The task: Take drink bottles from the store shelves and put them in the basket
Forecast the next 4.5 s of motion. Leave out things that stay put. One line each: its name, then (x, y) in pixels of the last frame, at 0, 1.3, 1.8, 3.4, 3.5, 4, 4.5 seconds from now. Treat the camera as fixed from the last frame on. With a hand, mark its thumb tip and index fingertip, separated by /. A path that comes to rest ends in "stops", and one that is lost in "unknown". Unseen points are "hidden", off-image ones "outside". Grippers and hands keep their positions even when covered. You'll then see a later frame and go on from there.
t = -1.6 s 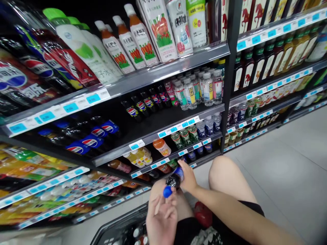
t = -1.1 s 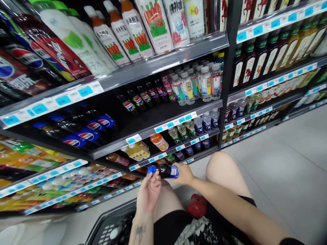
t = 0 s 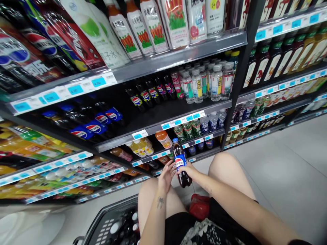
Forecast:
Pepsi bottle with blue label and blue cap: (180, 163) (162, 179) (165, 174) (169, 166) (171, 166) (129, 152) (100, 115)
left hand: (169, 166)/(172, 161) (151, 171)/(160, 169) (154, 167)/(161, 164) (159, 160)/(160, 159) (162, 159)/(160, 160) (128, 152)/(109, 153) (108, 113)/(77, 112)
right hand: (179, 172)/(177, 170) (170, 188)/(173, 180) (171, 189)/(178, 185) (179, 161)/(182, 164) (182, 160)/(184, 164) (178, 156)/(179, 159) (176, 158)/(178, 159)

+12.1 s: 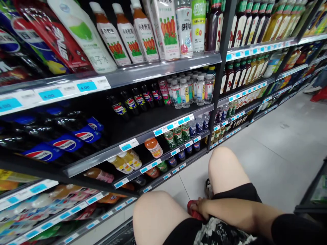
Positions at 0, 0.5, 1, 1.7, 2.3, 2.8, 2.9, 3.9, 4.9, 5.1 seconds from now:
pink and green lychee drink bottle: hidden hidden hidden (184, 189) (184, 164) (182, 164) (182, 167) (176, 168) (172, 169) (175, 148)
right hand: (204, 227)/(192, 212) (196, 227)/(190, 215) (186, 173)/(181, 180) (186, 197)/(184, 193) (187, 169)/(185, 169) (186, 169)/(184, 167) (185, 173)/(184, 169) (182, 184)/(185, 178) (174, 192)/(178, 181) unknown

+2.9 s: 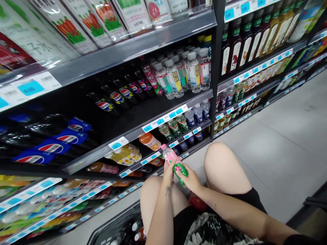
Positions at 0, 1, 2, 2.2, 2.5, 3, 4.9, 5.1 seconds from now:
pink and green lychee drink bottle: (175, 164) (168, 165) (168, 163) (164, 145) (157, 115) (143, 84) (145, 82) (146, 80)
left hand: (176, 158)/(176, 157) (160, 158)/(165, 154) (166, 159)/(163, 157) (163, 149)/(157, 144) (170, 119)/(149, 110) (155, 84)/(132, 79) (147, 82)/(138, 79) (155, 95)/(148, 90)
right hand: (177, 171)/(178, 165) (173, 183)/(177, 176) (167, 188)/(174, 175) unknown

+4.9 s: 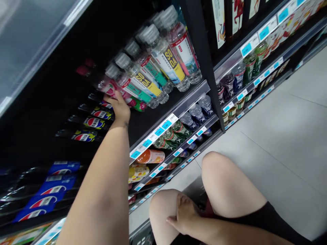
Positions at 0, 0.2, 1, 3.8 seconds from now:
left hand: (117, 93)/(107, 92) (136, 107)/(126, 102) (141, 111)/(136, 109) unknown
right hand: (169, 219)/(179, 194) (169, 223)/(178, 198) (170, 233)/(174, 205) (181, 210)/(185, 201)

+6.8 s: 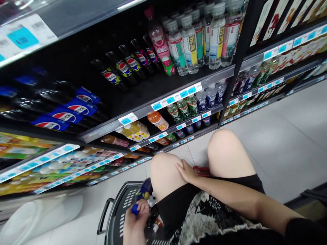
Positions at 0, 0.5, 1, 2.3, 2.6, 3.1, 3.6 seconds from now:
blue lime Pepsi bottle: (144, 193) (169, 155) (189, 151) (180, 154) (180, 153) (180, 153) (178, 149)
left hand: (139, 206)/(135, 205) (158, 177)/(161, 167) (166, 155)/(178, 153) unknown
right hand: (177, 164)/(179, 162) (192, 143)/(186, 145) (204, 138)/(201, 140) (187, 160)/(178, 170) (188, 158)/(178, 168) (188, 159)/(179, 169) (183, 166)/(187, 158)

